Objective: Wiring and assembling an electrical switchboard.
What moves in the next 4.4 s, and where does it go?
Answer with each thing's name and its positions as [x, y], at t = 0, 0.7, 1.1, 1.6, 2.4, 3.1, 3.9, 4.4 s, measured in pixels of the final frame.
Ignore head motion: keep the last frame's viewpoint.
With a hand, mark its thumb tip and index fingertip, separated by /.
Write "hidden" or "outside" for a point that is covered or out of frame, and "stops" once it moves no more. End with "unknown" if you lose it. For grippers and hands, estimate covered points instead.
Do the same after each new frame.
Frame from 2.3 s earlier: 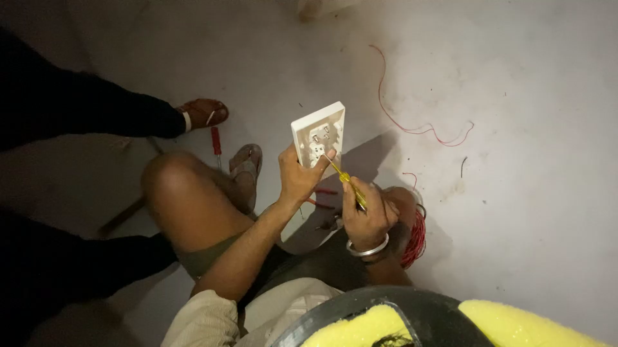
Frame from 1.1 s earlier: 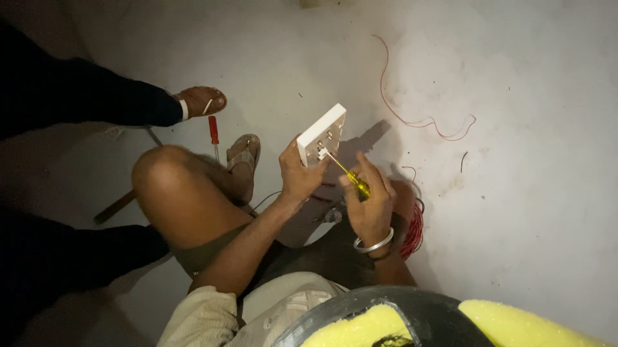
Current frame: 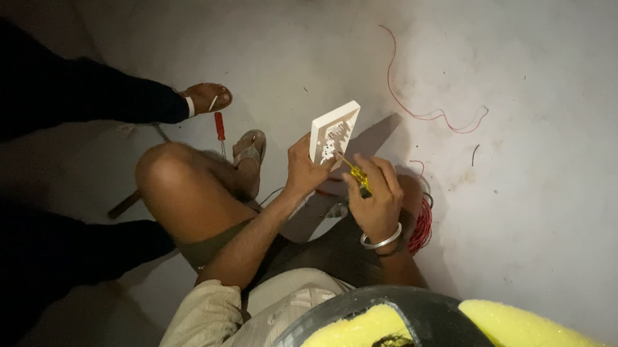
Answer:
left hand: [339, 155]/[332, 139] [339, 151]/[327, 139] [341, 152]/[330, 139] [342, 151]/[333, 140] [341, 152]/[333, 139] [335, 153]/[325, 131] [330, 157]/[325, 132] [321, 159]/[322, 135]
right hand: [351, 174]/[358, 156] [352, 173]/[358, 166] [346, 176]/[351, 168] stops

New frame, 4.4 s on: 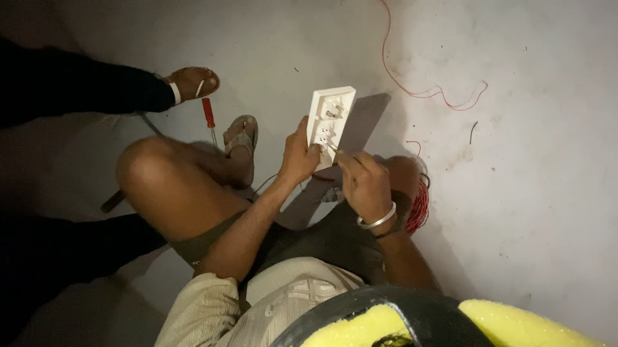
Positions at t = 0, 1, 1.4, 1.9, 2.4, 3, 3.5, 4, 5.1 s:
white switchboard panel: [329, 125] [312, 116] [316, 114] [322, 115] [317, 113] [320, 114] [320, 115] [303, 108] [308, 110]
left hand: [315, 146]/[314, 121] [317, 135]/[304, 107] [313, 136]/[306, 109] [313, 138]/[312, 118] [315, 137]/[307, 112] [315, 138]/[308, 110] [315, 139]/[311, 113] [310, 130]/[295, 106] [306, 134]/[297, 116]

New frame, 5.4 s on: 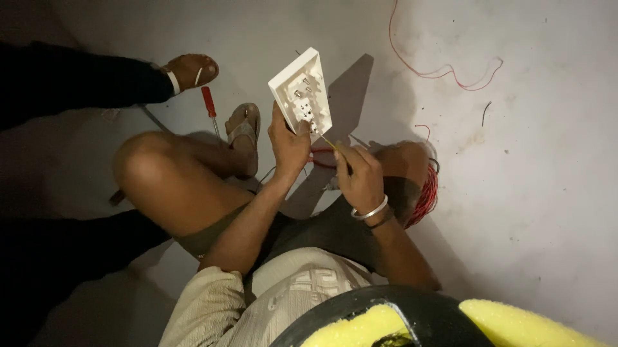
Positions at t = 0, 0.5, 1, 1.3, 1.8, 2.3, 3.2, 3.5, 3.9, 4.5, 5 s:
white switchboard panel: [302, 96] [302, 93] [303, 95] [300, 96] [256, 85] [252, 106] [284, 112] [301, 113] stops
yellow-handled screwdriver: [336, 149] [337, 145] [335, 147] [336, 150] hidden hidden [382, 190] [381, 203] stops
short stripped red wire: hidden hidden hidden hidden hidden hidden [351, 159] [353, 174] stops
left hand: [304, 120]/[292, 99] [304, 119]/[290, 95] [304, 121]/[291, 101] [302, 123]/[291, 100] [276, 108]/[249, 99] [274, 120]/[252, 112] [298, 130]/[277, 112] [315, 134]/[291, 110] [319, 134]/[296, 110] stops
right hand: [337, 152]/[338, 144] [337, 150]/[337, 145] [337, 149]/[341, 144] [336, 152]/[337, 145] [311, 146]/[316, 147] [312, 150]/[318, 155] [363, 179]/[365, 174] [364, 188]/[366, 183] [364, 189]/[366, 183] [364, 188]/[366, 181] [360, 186]/[362, 178]

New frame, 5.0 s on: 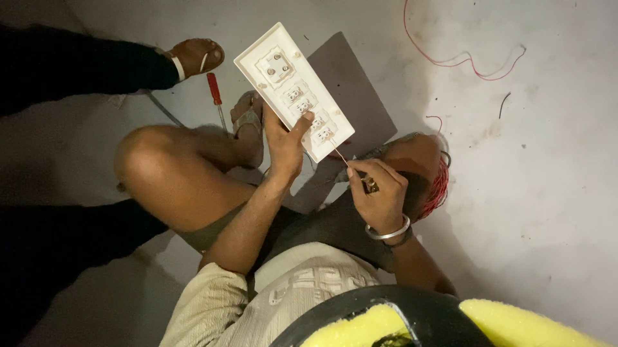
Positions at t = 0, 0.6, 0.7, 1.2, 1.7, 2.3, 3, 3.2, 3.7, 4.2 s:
white switchboard panel: [295, 93] [300, 94] [301, 95] [302, 95] [303, 97] [302, 99] [305, 104] [307, 105] [311, 107] [315, 107]
yellow-handled screwdriver: [370, 184] [369, 179] [370, 178] [372, 177] [373, 180] [372, 179] [369, 183] [369, 180] [379, 175] [346, 143]
left hand: [309, 117]/[289, 94] [315, 118]/[297, 96] [315, 118]/[297, 95] [316, 120]/[297, 99] [318, 120]/[297, 94] [316, 121]/[298, 96] [319, 125]/[298, 99] [315, 129]/[297, 104] [315, 135]/[299, 99] [319, 141]/[309, 104]
right hand: [350, 169]/[353, 161] [349, 165]/[350, 159] [349, 164]/[350, 158] [351, 166]/[350, 159] [350, 167]/[350, 162] [349, 169]/[347, 163] [347, 168]/[351, 160] [345, 167]/[349, 159] [354, 158]/[357, 153] [329, 136]/[335, 133]

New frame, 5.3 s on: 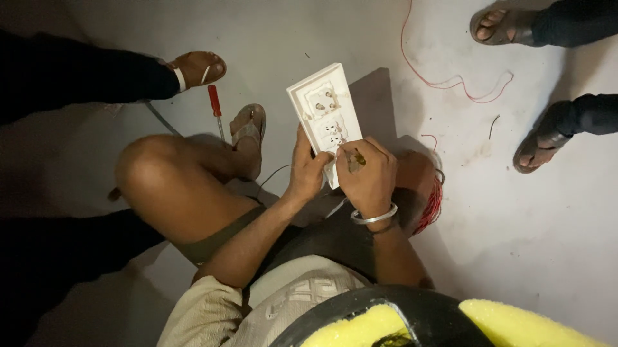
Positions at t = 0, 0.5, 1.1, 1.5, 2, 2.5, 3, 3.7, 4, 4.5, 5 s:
white switchboard panel: [326, 123] [330, 126] [334, 127] [335, 125] [341, 127] [332, 119] [342, 119] [346, 119] [344, 120] [345, 116] [348, 116]
yellow-handled screwdriver: [355, 159] [359, 155] [361, 152] [368, 158] [367, 157] [383, 163] [391, 170] [392, 172] [392, 172] [392, 160] [372, 149]
left hand: [326, 154]/[318, 117] [334, 157]/[323, 118] [338, 164]/[324, 117] [340, 162]/[326, 117] [342, 159]/[330, 116] [332, 156]/[311, 105] [359, 177]/[335, 95] [359, 175]/[349, 113] [357, 172]/[348, 114] [355, 167]/[351, 115] [351, 162]/[354, 119]
right hand: [339, 149]/[346, 148] [342, 145]/[350, 146] [346, 146]/[353, 146] [349, 148]/[355, 147] [348, 150]/[354, 148] [360, 152]/[366, 141] [371, 157]/[366, 152] [371, 159]/[367, 155] [370, 160]/[366, 156] [389, 168]/[394, 145] [379, 164]/[376, 148]

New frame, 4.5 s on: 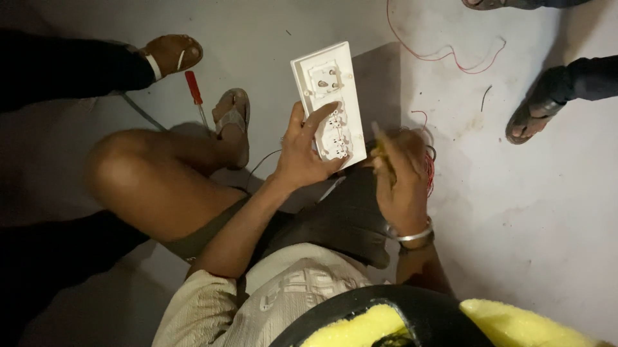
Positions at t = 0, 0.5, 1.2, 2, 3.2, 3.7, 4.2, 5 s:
white switchboard panel: [329, 106] [332, 106] [337, 109] [339, 116] [338, 105] [322, 114] stops
yellow-handled screwdriver: [380, 147] [358, 139] [372, 144] [356, 144] [356, 154] [334, 136] stops
left hand: [344, 158]/[334, 105] [340, 153]/[339, 109] [334, 156]/[341, 113] [323, 161]/[341, 119] [304, 150]/[335, 120] [303, 149]/[326, 116] [298, 144]/[324, 115] [302, 139]/[328, 120]
right hand: [378, 157]/[382, 132] [367, 153]/[362, 137] [372, 155]/[359, 132] [362, 156]/[365, 148] [354, 152]/[356, 138] [339, 137]/[338, 133] [331, 136]/[327, 136] [329, 145]/[332, 134]

